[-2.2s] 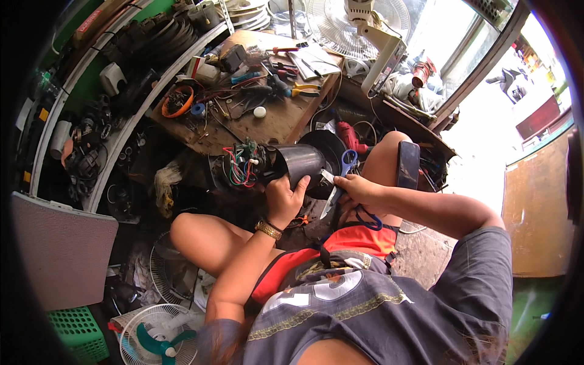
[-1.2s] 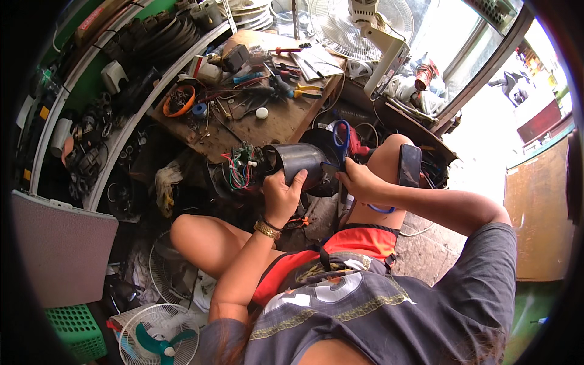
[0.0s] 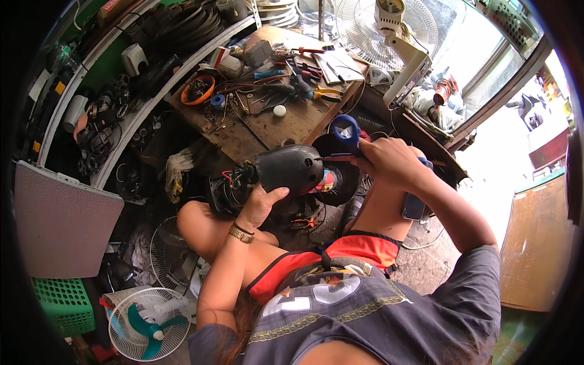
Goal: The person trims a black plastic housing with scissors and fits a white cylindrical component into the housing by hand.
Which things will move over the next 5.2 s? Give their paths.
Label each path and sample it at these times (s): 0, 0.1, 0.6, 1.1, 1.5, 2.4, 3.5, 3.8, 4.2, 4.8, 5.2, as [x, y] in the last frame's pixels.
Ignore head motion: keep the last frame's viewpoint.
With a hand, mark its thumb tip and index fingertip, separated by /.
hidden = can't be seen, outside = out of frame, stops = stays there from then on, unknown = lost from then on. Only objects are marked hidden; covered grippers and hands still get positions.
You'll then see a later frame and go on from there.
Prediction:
black plastic motor housing: [288, 169] [290, 169] [305, 173] [311, 169] [315, 168] [308, 161] [304, 155] [294, 164] [290, 171] [279, 164] [273, 169]
blue-handled scissors: [361, 150] [354, 146] [347, 162] [347, 166] [347, 157] [367, 186] [326, 71] stops
wired fan motor on black stand: [234, 190] [234, 190] [234, 190] [234, 190] [234, 190] [234, 190] [234, 190] [234, 190] [234, 180] [232, 177] [227, 176]
left hand: [286, 191]/[285, 165] [289, 188]/[287, 163] [309, 198]/[308, 180] [312, 187]/[310, 171] [315, 180]/[310, 166] [308, 177]/[303, 165] [294, 162]/[290, 153] [253, 185]/[214, 161] [246, 174]/[230, 153] [233, 177]/[234, 153] [235, 177]/[233, 148]
right hand: [354, 162]/[367, 153] [350, 159]/[363, 151] [345, 175]/[364, 171] [354, 177]/[359, 170] [357, 165]/[358, 160] [360, 172]/[365, 187] [320, 185]/[323, 124] [310, 186]/[308, 137] [308, 195]/[304, 143] [290, 176]/[298, 134] [288, 196]/[291, 138]

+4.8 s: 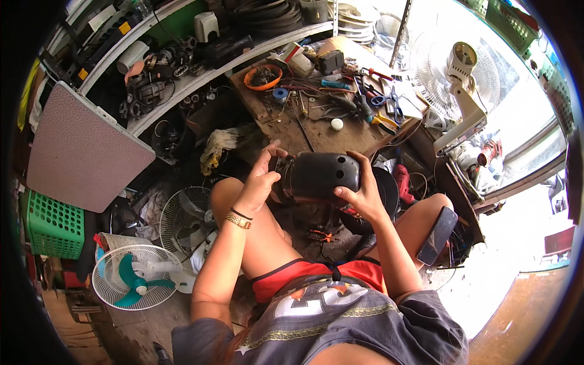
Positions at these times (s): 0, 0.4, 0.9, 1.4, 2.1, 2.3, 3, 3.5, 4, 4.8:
black plastic motor housing: [325, 176] [318, 179] [318, 180] [316, 162] [317, 161] [323, 160] stops
white cylindrical knob: [337, 124] [337, 124] [337, 124] [337, 124] [337, 124] [337, 124] [339, 124] [341, 128] [341, 135] [331, 153]
wired fan motor on black stand: [284, 176] [279, 175] [280, 172] [283, 160] [289, 163] [302, 168] [352, 187] [351, 179] [347, 181] [342, 187]
left hand: [277, 174]/[285, 151] [278, 174]/[285, 146] [282, 170]/[289, 145] [289, 151]/[297, 129] [313, 153]/[309, 126] [331, 171]/[315, 126] [332, 181]/[314, 131] [334, 185]/[311, 145] stops
right hand: [333, 191]/[350, 154] [323, 208]/[344, 156] [325, 213]/[345, 161] [320, 190]/[342, 140] [316, 190]/[343, 139] [316, 194]/[346, 136] [343, 128]/[338, 116] [337, 131]/[335, 124] [353, 136]/[333, 131] [340, 168]/[322, 151]

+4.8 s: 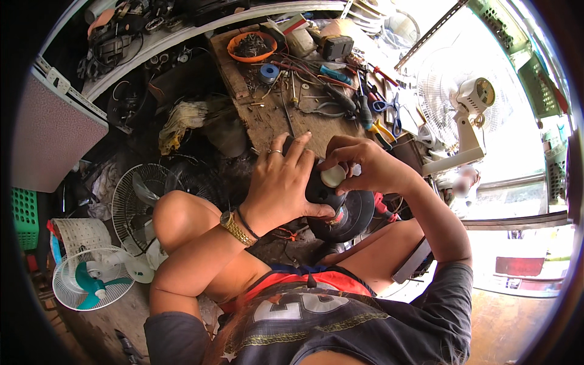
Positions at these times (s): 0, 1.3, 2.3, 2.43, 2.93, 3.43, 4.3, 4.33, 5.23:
black plastic motor housing: [318, 182] [317, 183] [312, 188] [320, 187] [348, 192] [340, 193] hidden hidden [334, 191]
white cylindrical knob: [333, 175] [330, 181] [331, 187] [340, 188] hidden hidden [373, 206] [374, 206] [368, 199]
wired fan motor on black stand: [336, 214] [325, 220] [279, 184] [288, 177] [321, 175] [319, 174] hidden hidden [308, 172]
left hand: [328, 211]/[307, 158] [338, 215]/[310, 163] [310, 212]/[280, 169] [319, 211]/[286, 172] [345, 216]/[320, 168] [339, 216]/[317, 168] unknown
right hand: [339, 193]/[321, 170] [336, 180]/[335, 170] [315, 142]/[328, 145] [323, 143]/[333, 150] [361, 145]/[359, 154] [361, 150]/[356, 156] [372, 211]/[365, 188] [371, 212]/[365, 188] [360, 204]/[371, 187]

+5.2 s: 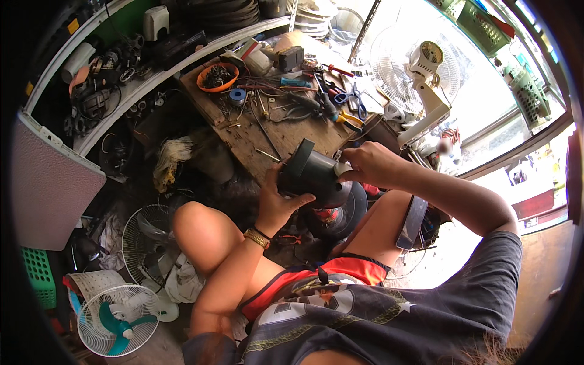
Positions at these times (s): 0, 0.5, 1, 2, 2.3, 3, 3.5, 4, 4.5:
black plastic motor housing: [318, 178] [321, 178] [314, 172] [308, 174] [307, 172] [308, 173] [316, 173] [326, 175] [313, 166]
white cylindrical knob: [342, 169] [346, 172] [340, 166] [335, 165] [335, 162] [343, 156] [344, 162] [352, 167] [337, 155]
wired fan motor on black stand: [290, 168] [294, 168] [287, 162] [281, 163] [279, 160] [278, 161] [287, 161] [299, 163] [284, 156]
right hand: [343, 181]/[348, 165] [354, 172]/[353, 164] [339, 181]/[355, 165] [339, 177]/[342, 156] [340, 178]/[328, 148] [349, 168]/[337, 147] [349, 173]/[344, 156] [353, 181]/[355, 164] [335, 166]/[337, 148]

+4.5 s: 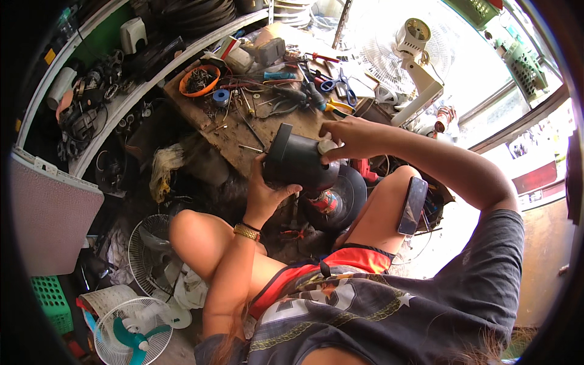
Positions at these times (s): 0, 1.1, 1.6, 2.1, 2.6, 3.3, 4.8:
black plastic motor housing: [303, 162] [300, 165] [298, 165] [301, 165] [303, 164] [301, 163] [291, 191]
white cylindrical knob: [327, 147] [302, 134] stops
small black knob: hidden hidden [302, 105] [331, 147] [323, 150] [321, 155] [306, 184]
left hand: [301, 188]/[275, 157] [312, 178]/[268, 135] [307, 176]/[278, 136] [307, 174]/[281, 136] [312, 171]/[284, 135] [315, 171]/[287, 135] [295, 189]/[266, 151]
right hand: [326, 159]/[326, 139] [304, 121]/[302, 111] [307, 105]/[304, 102] [333, 141]/[327, 135] [328, 149]/[330, 144] [324, 150]/[327, 141] [309, 183]/[305, 179]

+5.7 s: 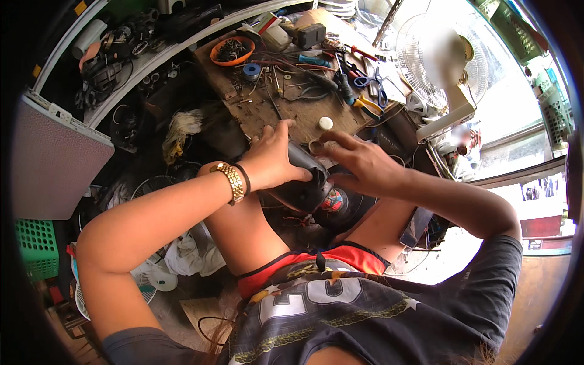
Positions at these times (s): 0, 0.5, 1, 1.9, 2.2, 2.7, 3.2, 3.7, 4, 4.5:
black plastic motor housing: [298, 181] [296, 176] [298, 175] [299, 176] [299, 175] [296, 178] [324, 189] [342, 212] [324, 210] [328, 226]
small black knob: [317, 176] [317, 175] [323, 171] [331, 107] stops
wired fan motor on black stand: hidden hidden hidden hidden hidden hidden [280, 160] [288, 169] [289, 162] [286, 172]
left hand: [302, 180]/[287, 123] [286, 186]/[288, 121] [290, 183]/[284, 123] [280, 166]/[277, 131] [276, 158]/[279, 131] [269, 156]/[271, 133] [281, 159]/[270, 145] [262, 153]/[264, 145] [267, 150]/[265, 150] [328, 231]/[313, 227]
right hand: [329, 182]/[319, 151] [321, 185]/[323, 172] [319, 179]/[318, 161] [318, 121]/[328, 100] [303, 211]/[327, 159] [297, 211]/[323, 160] [337, 227]/[357, 175] [340, 252]/[375, 207] [338, 250]/[350, 222] [330, 262]/[350, 191]

